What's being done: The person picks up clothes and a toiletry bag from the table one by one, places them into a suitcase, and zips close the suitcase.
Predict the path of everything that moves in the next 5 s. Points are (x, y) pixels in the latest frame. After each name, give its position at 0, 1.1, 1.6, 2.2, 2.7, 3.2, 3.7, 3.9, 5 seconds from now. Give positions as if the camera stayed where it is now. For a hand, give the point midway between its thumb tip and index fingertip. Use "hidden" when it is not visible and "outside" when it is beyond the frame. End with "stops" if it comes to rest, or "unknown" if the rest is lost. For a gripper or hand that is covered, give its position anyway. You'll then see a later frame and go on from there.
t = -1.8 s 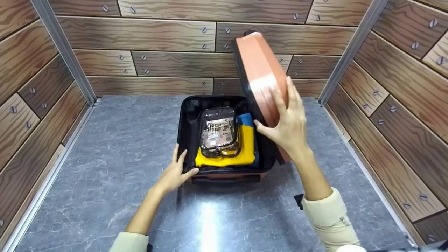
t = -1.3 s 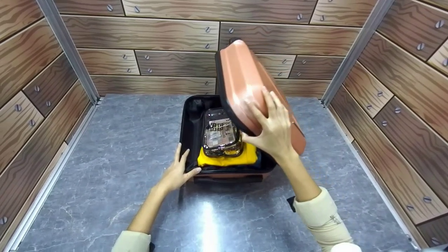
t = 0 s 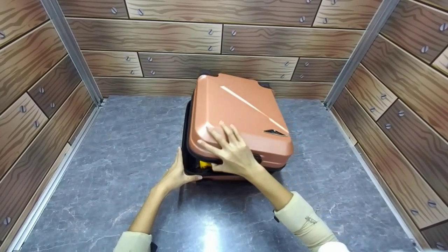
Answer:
left hand: (199, 162) (199, 163) (197, 164) (209, 156) (246, 165) unknown
right hand: (212, 158) (201, 171) (202, 171) (247, 150) (290, 145) (290, 153) (289, 158) stops

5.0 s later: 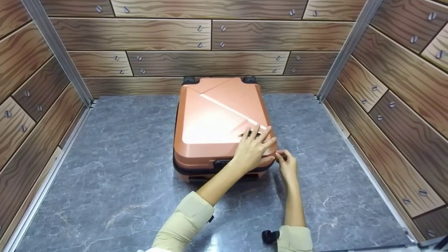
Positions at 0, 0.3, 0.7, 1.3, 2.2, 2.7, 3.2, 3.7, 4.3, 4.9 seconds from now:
left hand: (280, 151) (280, 151) (279, 151) (279, 151) (280, 151) (279, 150) (240, 149) (217, 148) (234, 148) (245, 149)
right hand: (281, 156) (281, 156) (281, 159) (281, 160) (278, 173) (275, 176) (275, 177) (275, 174) (287, 158) (289, 149)

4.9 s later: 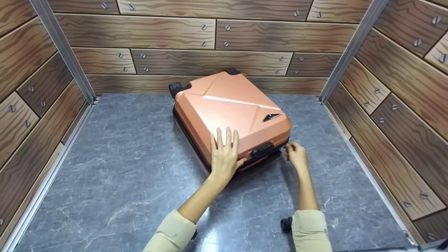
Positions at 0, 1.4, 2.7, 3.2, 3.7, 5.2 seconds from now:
left hand: (248, 148) (260, 149) (262, 148) (254, 147) (254, 147) (248, 150)
right hand: (291, 149) (290, 153) (267, 168) (267, 168) (261, 171) (246, 181)

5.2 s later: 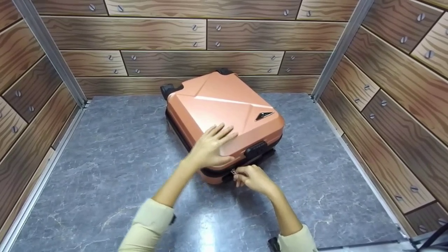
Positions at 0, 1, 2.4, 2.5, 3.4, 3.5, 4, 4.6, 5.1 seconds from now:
left hand: (241, 149) (223, 151) (257, 146) stops
right hand: (241, 180) (245, 179) (274, 158) (274, 157) (273, 159) (272, 160) (271, 164) (269, 169) (267, 173)

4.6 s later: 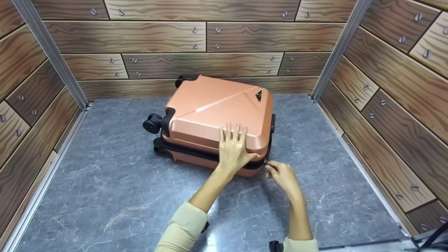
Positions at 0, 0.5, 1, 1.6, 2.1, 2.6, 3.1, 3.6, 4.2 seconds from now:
left hand: (258, 144) (259, 144) (232, 140) (217, 135) (227, 135) (229, 135) (247, 134) (254, 131) (254, 131)
right hand: (270, 169) (267, 173) (269, 173) (271, 170) (278, 155) stops

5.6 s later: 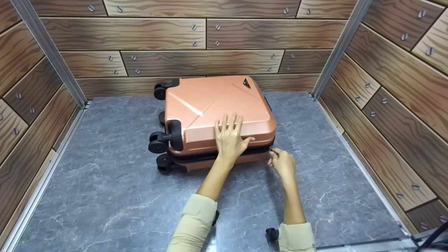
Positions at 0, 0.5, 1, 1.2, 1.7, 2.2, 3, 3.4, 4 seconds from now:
left hand: (254, 130) (262, 131) (273, 129) (273, 128) (273, 128) (273, 128) (242, 134) (214, 135) (213, 135)
right hand: (276, 154) (275, 155) (275, 156) (276, 156) (274, 156) (267, 161) (256, 164) (256, 164) (251, 164)

